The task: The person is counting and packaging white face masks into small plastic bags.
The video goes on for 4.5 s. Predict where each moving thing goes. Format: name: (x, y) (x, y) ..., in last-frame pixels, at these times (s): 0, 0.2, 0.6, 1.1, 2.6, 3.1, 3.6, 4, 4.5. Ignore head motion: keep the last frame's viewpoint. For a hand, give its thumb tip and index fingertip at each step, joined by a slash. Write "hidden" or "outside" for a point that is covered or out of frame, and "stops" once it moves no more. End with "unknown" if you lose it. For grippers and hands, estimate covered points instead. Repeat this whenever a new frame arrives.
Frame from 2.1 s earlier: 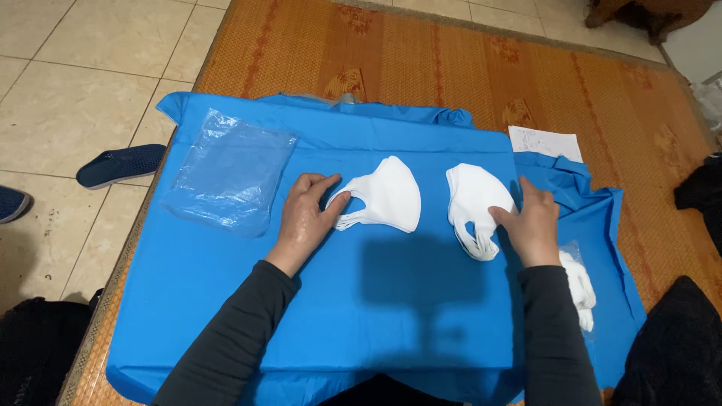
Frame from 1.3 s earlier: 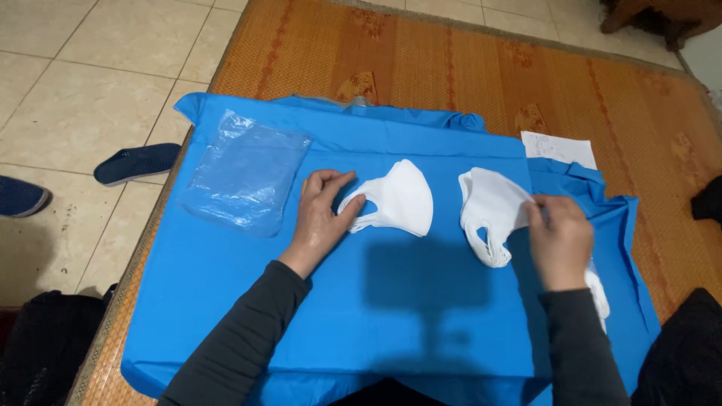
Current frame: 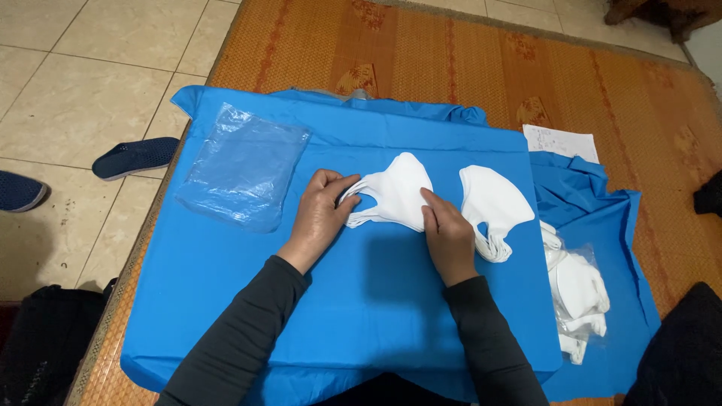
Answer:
white face mask: (495, 202) (495, 202) (495, 202) (493, 199) (405, 188) (401, 191) stops
right hand: (426, 208)/(424, 190) (426, 208)/(423, 193) (457, 204)/(462, 184) (504, 217)/(530, 185) (430, 203)/(440, 177) (425, 203)/(422, 188) (487, 195)/(495, 174) (494, 215)/(522, 183) (520, 199)/(527, 194)

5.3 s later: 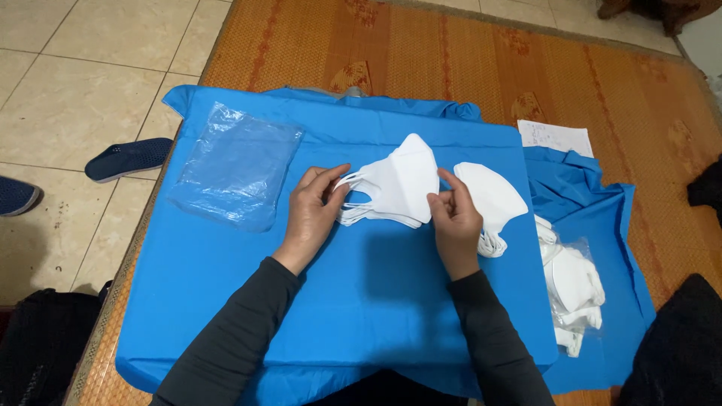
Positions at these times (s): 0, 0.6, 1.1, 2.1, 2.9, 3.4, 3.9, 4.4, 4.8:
white face mask: (492, 196) (492, 196) (492, 196) (482, 195) (413, 179) (395, 187) stops
right hand: (431, 197)/(443, 171) (420, 200)/(421, 182) (421, 201)/(419, 188) (488, 213)/(514, 182) (440, 197)/(447, 170) (420, 199)/(426, 177) (419, 200)/(417, 187) (478, 196)/(488, 173) (485, 215)/(513, 185)

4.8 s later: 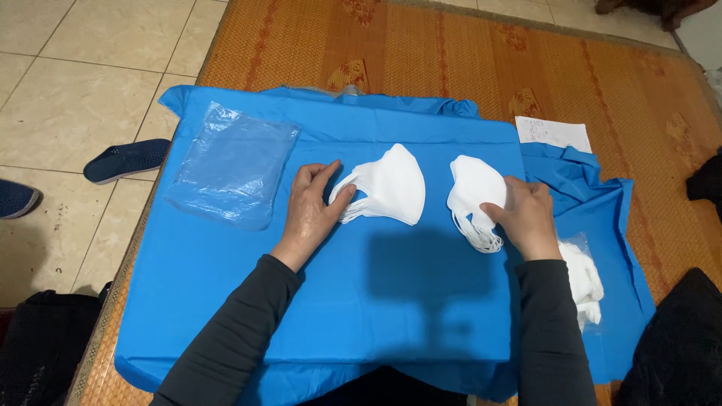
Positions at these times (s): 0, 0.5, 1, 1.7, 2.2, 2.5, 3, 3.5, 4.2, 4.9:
white face mask: (477, 189) (476, 192) (409, 181) (387, 184) (387, 185) (389, 185) (392, 186) (392, 186) hidden hidden
white face mask: hidden hidden (481, 191) (481, 191) (481, 191) (481, 191) (481, 191) (478, 192) (409, 170) (390, 183)
left hand: (354, 190)/(339, 164) (354, 190)/(339, 164) (373, 220)/(365, 168) (347, 187)/(346, 167) (341, 190)/(348, 174) (341, 190)/(347, 176) (349, 187)/(343, 167) (348, 187)/(341, 166) (353, 190)/(351, 158) (346, 189)/(348, 168)
right hand: (482, 210)/(510, 180) (502, 199)/(510, 190) (445, 204)/(446, 176) (419, 197)/(422, 175) (417, 200)/(412, 184) (426, 199)/(422, 182) (488, 204)/(516, 175) (495, 203)/(508, 186) (440, 191)/(447, 162) (419, 196)/(422, 174)

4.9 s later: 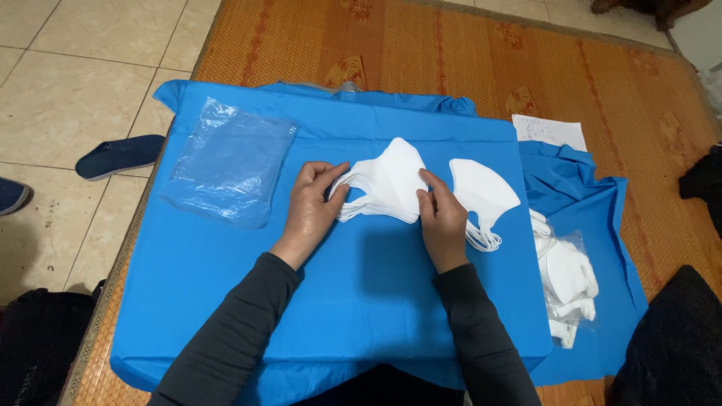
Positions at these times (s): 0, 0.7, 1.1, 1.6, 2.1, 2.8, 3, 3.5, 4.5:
white face mask: (483, 193) (483, 193) (483, 193) (479, 188) (479, 193) (395, 171) (391, 176) (389, 180) (395, 181)
left hand: (346, 186)/(348, 165) (347, 185)/(344, 164) (351, 183)/(342, 161) (351, 183)/(343, 161) (359, 191)/(348, 160) (346, 180)/(346, 157) (347, 181)/(349, 163) (342, 185)/(352, 169) (337, 169)/(343, 160)
right hand: (420, 193)/(422, 172) (443, 192)/(444, 172) (488, 203)/(511, 169) (488, 205)/(505, 170) (504, 193)/(509, 182) (427, 190)/(439, 162) (421, 192)/(428, 167) (418, 195)/(412, 178) (490, 209)/(509, 167)

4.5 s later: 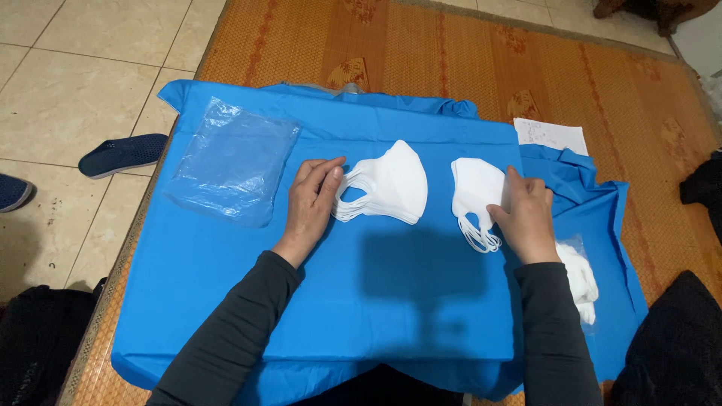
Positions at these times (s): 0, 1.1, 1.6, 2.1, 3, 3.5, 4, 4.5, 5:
white face mask: (478, 189) (410, 180) (396, 175) (393, 179) (396, 182) (396, 182) (396, 182) hidden hidden
white face mask: hidden (480, 191) (480, 191) (480, 191) (480, 191) (476, 191) (476, 191) (414, 185) (394, 173)
left hand: (338, 170)/(344, 160) (367, 202)/(358, 155) (348, 180)/(348, 155) (346, 186)/(357, 166) (351, 185)/(342, 156) (351, 185)/(342, 157) (352, 186)/(342, 156) (379, 223)/(369, 167) (346, 179)/(347, 159)
right hand: (490, 210)/(509, 169) (443, 199)/(444, 170) (425, 190)/(429, 168) (419, 194)/(414, 177) (482, 210)/(509, 166) (482, 209)/(506, 171) (489, 208)/(501, 182) (450, 204)/(455, 170) (426, 187)/(439, 160)

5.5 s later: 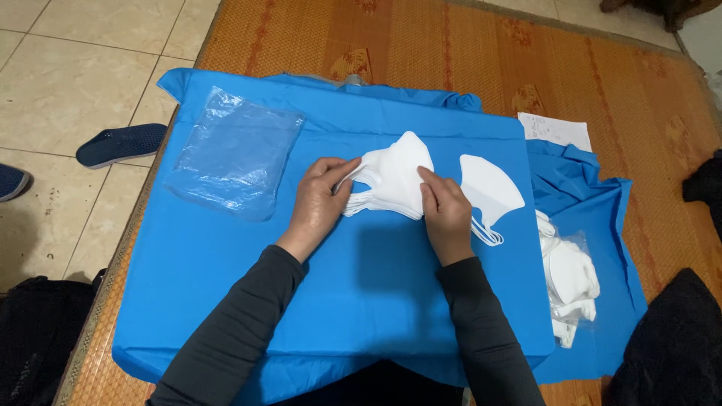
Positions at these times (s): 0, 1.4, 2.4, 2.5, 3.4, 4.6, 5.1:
white face mask: (490, 188) (486, 191) (410, 165) (408, 166) (402, 161) (402, 161) hidden
white face mask: hidden hidden (490, 183) (490, 183) (490, 183) (416, 200) (405, 169)
left hand: (353, 182)/(361, 160) (358, 181)/(350, 152) (355, 173)/(356, 149) (355, 176)/(359, 153) (357, 179)/(350, 154) (387, 229)/(386, 168) (348, 172)/(349, 149)
right hand: (424, 186)/(421, 169) (515, 190)/(515, 183) (433, 182)/(440, 157) (431, 182)/(438, 158) (473, 183)/(475, 158) (452, 205)/(450, 189) (429, 186)/(443, 157)

